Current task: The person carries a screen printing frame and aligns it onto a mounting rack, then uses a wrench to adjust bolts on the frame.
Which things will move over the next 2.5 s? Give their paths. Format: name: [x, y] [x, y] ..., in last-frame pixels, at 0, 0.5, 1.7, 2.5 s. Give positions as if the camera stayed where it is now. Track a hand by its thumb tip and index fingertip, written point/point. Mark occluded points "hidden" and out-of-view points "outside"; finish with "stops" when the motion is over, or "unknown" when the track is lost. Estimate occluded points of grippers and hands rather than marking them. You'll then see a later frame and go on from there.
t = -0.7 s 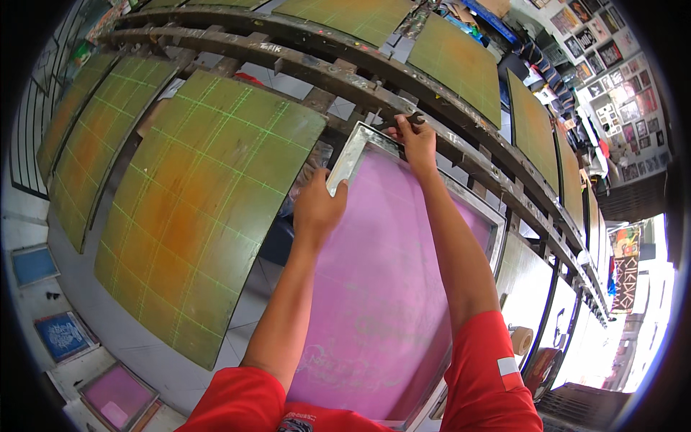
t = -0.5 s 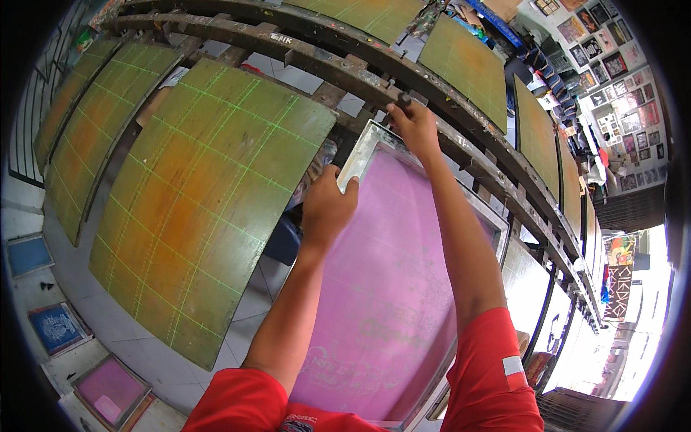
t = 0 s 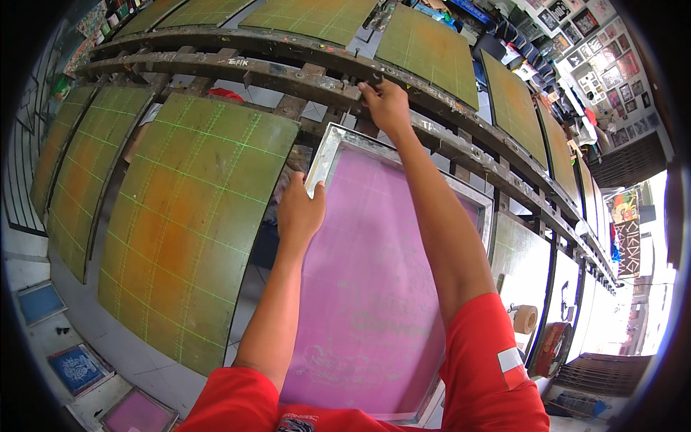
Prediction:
small dark metal wrench: [376, 84] [391, 116] hidden hidden
right hand: [357, 91]/[366, 97] [373, 114]/[370, 116] [328, 104]/[340, 104] [322, 108]/[333, 107]

